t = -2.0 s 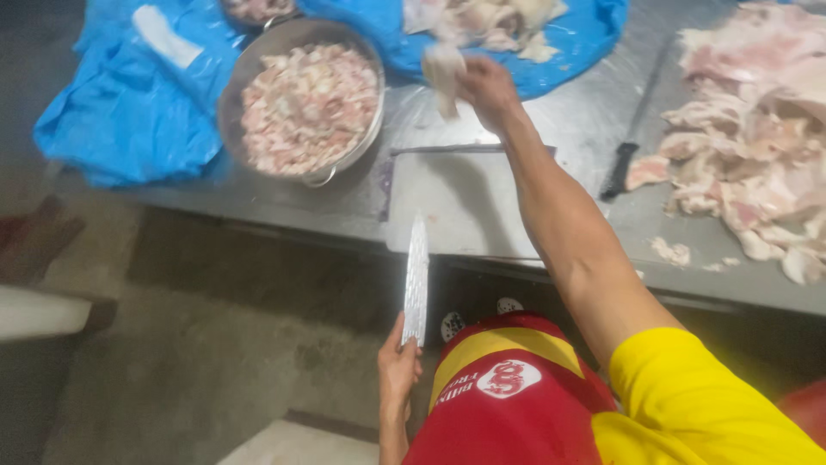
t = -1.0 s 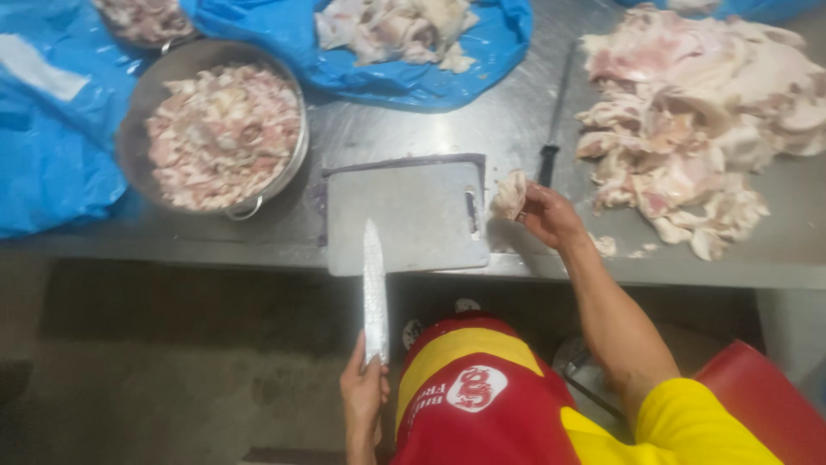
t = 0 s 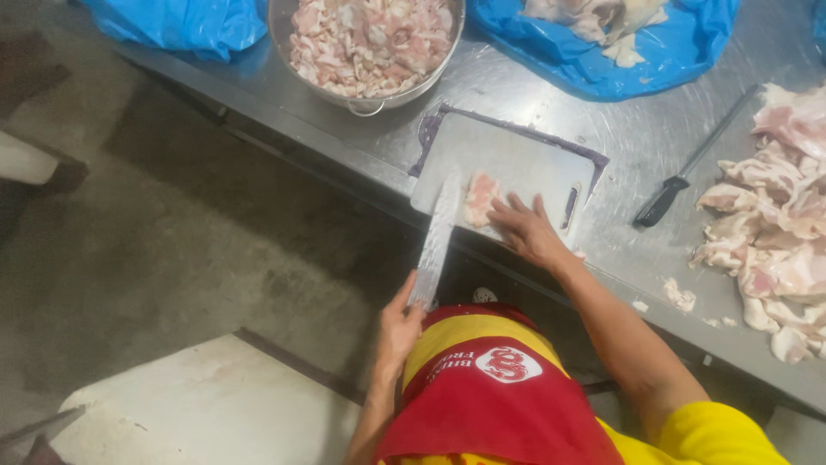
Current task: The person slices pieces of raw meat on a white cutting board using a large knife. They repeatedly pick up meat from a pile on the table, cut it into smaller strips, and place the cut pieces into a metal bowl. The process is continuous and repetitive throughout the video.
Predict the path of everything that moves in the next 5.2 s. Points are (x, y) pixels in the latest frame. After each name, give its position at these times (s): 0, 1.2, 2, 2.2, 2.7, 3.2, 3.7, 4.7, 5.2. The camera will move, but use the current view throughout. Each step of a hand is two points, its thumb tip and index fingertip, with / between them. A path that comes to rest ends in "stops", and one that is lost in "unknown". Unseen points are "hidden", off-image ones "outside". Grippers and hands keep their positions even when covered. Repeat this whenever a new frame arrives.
large kitchen knife: (436, 245) (413, 216) (464, 228) (465, 226) (473, 213) (470, 229) (480, 215) (464, 242) (512, 202)
small pink piece of meat: (480, 199) (489, 190) (495, 188) (497, 186) (494, 188) (487, 177) (489, 176) (508, 196) (503, 182)
left hand: (420, 301)/(413, 269) (410, 279)/(400, 250) (429, 277)/(431, 249) (436, 278)/(438, 249) (447, 266)/(450, 240) (448, 276)/(450, 248) (465, 252)/(468, 224) (430, 292)/(434, 264) (478, 240)/(489, 213)
right hand: (500, 232)/(488, 216) (513, 198)/(510, 194) (491, 231)/(500, 199) (483, 216)/(499, 181) (479, 216)/(500, 181) (480, 187)/(517, 159) (488, 181)/(523, 159) (539, 205)/(542, 199) (542, 177)/(542, 178)

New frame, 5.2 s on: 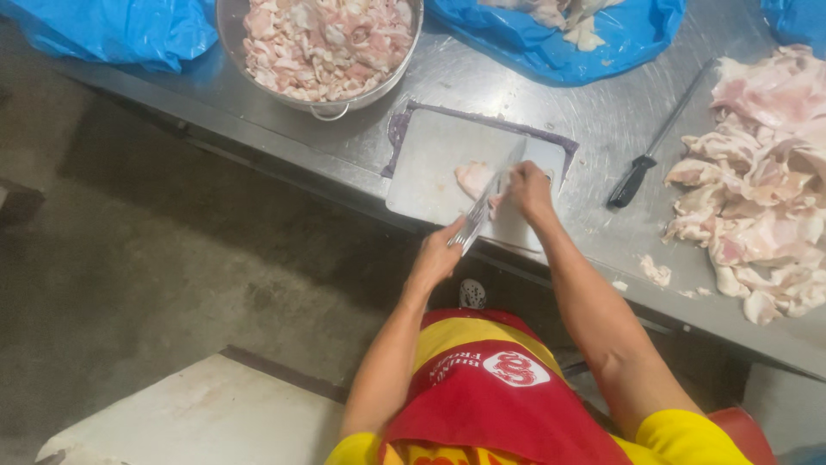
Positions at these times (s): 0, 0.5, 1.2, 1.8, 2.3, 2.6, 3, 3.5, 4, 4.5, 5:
large kitchen knife: (485, 200) (444, 266) (460, 273) (386, 264) (395, 227) (395, 218) (437, 222) (462, 232) (501, 240) (402, 211) (484, 227)
small pink piece of meat: (475, 181) (475, 185) (475, 185) (480, 181) (482, 124) hidden hidden hidden hidden hidden hidden
left hand: (455, 243)/(464, 214) (401, 314)/(408, 283) (415, 325)/(422, 296) (386, 333)/(372, 305) (398, 283)/(382, 256) (399, 273)/(384, 246) (422, 273)/(415, 245) (441, 287)/(436, 257) (465, 289)/(466, 259) (406, 265)/(391, 240) (457, 277)/(455, 247)
right hand: (514, 171)/(514, 172) (549, 179)/(545, 179) (612, 150)/(608, 150) (465, 156)/(481, 146) (498, 101)/(500, 104) (556, 109)/(559, 97) (562, 222)/(567, 216) (547, 212)/(547, 207) (540, 174)/(531, 173) (514, 237)/(510, 227) (576, 219)/(575, 210)

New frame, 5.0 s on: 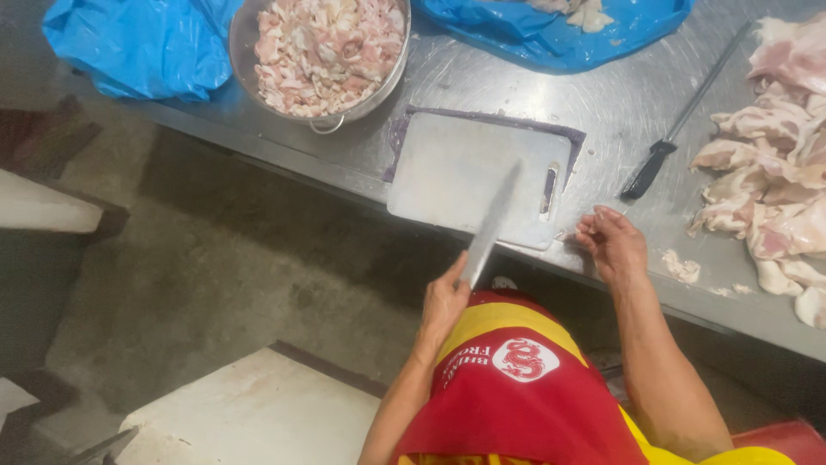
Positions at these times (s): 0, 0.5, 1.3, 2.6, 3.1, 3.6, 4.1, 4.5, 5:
large kitchen knife: (490, 229) (528, 250) (462, 238) (457, 233) (435, 228) (454, 239) (404, 211) (405, 224) (407, 219)
flat pale piece of meat: hidden hidden hidden (660, 125) (481, 225) (486, 219) (490, 148) (484, 178) (487, 184)
long strip of meat: hidden hidden hidden (735, 90) (473, 129) (450, 134) stops
left hand: (463, 279)/(462, 250) (478, 300)/(482, 272) (445, 294)/(439, 267) (440, 290)/(432, 265) (432, 291)/(422, 264) (432, 295)/(427, 269) (402, 273)/(390, 246) (405, 287)/(392, 261) (407, 283)/(394, 257)
right hand: (597, 217)/(597, 207) (573, 198)/(579, 186) outside (692, 101)/(682, 99) (517, 136)/(516, 140) (495, 222)/(512, 219) (494, 140)/(498, 119) (518, 219)/(511, 216) (495, 163)/(485, 161)

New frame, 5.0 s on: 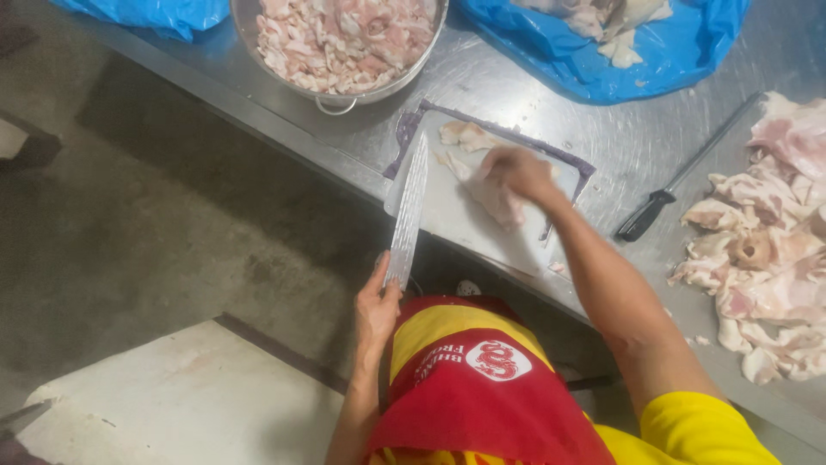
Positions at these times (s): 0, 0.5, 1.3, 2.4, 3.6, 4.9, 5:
large kitchen knife: (408, 216) (442, 236) (466, 241) (490, 225) (480, 306) (451, 263) (458, 254)
flat pale piece of meat: (492, 196) (495, 194) (479, 215) (469, 209) (488, 213) (491, 220) (471, 213)
left hand: (396, 281)/(386, 253) (417, 296)/(414, 266) (432, 288)/(433, 259) (470, 283)/(466, 255) (445, 365)/(447, 331) (433, 329)/(425, 297) (443, 315)/(435, 284)
right hand: (501, 176)/(491, 171) (508, 201)/(521, 206) (507, 233)/(527, 216) (493, 263)/(504, 219) (522, 224)/(546, 194) (531, 243)/(529, 222) (485, 259)/(487, 216)

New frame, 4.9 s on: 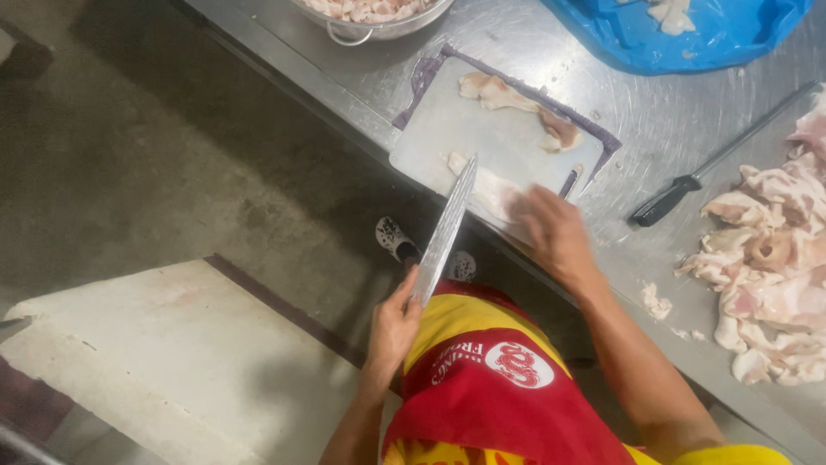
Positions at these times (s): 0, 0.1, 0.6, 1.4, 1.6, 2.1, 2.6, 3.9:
large kitchen knife: (444, 232) (452, 223) (448, 243) (465, 258) (442, 261) (396, 214) (430, 203) (447, 229)
flat pale piece of meat: (490, 191) (471, 181) (463, 174) (470, 173) (473, 166) (467, 161) (479, 173) (463, 163)
left hand: (417, 298)/(413, 265) (429, 284)/(424, 252) (419, 303)/(418, 270) (427, 309)/(432, 276) (410, 320)/(409, 286) (389, 285)/(379, 255) (410, 268)/(403, 234) (421, 285)/(420, 253)
right hand: (529, 220)/(530, 198) (480, 231)/(487, 187) (470, 227)/(484, 180) (511, 193)/(508, 179) (559, 180)/(557, 172) (465, 172)/(467, 159) (502, 179)/(507, 185) (480, 210)/(486, 171)

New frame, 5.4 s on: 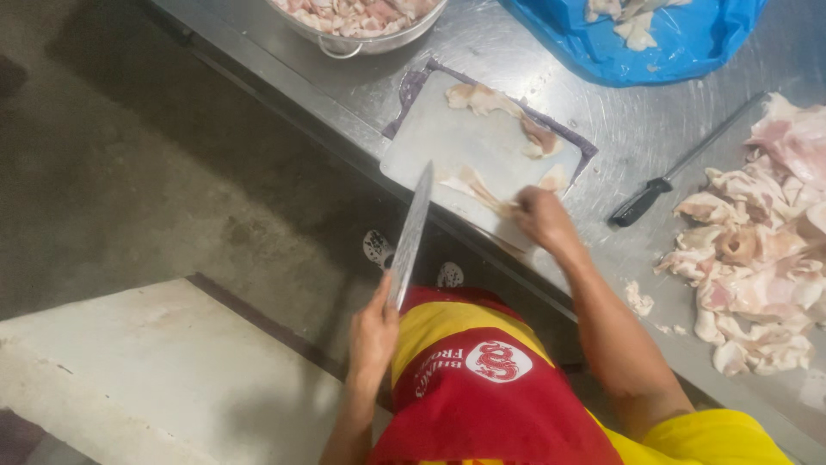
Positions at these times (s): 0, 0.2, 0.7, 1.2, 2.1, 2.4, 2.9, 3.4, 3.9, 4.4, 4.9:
large kitchen knife: (410, 235) (482, 250) (415, 209) (390, 199) (413, 164) (426, 184) (420, 228) (440, 212) (452, 208) (429, 257) (449, 159)
flat pale piece of meat: (480, 192) (547, 208) (522, 207) stops
long strip of meat: (507, 111) (507, 111) (497, 104) (459, 118) (434, 146) (420, 130) (425, 138) (430, 143) (428, 140) (438, 150) (437, 134)
left hand: (391, 308)/(386, 273) (445, 296)/(451, 266) (391, 275)/(386, 245) (382, 274)/(370, 243) (392, 228)/(388, 199) (411, 244)/(407, 215) (396, 287)/(393, 256) (424, 265)/(422, 235) (435, 252)/(431, 225) (389, 317)/(392, 284) (421, 215)/(421, 186)
right hand: (519, 211)/(515, 205) (559, 181)/(567, 184) (505, 134)/(520, 144) (475, 119)/(479, 102) (459, 199)/(456, 159) (443, 208)/(448, 162) (437, 210)/(447, 162) (433, 211)/(450, 161) (437, 206)/(452, 161) (539, 170)/(563, 143) (473, 182)/(474, 176)

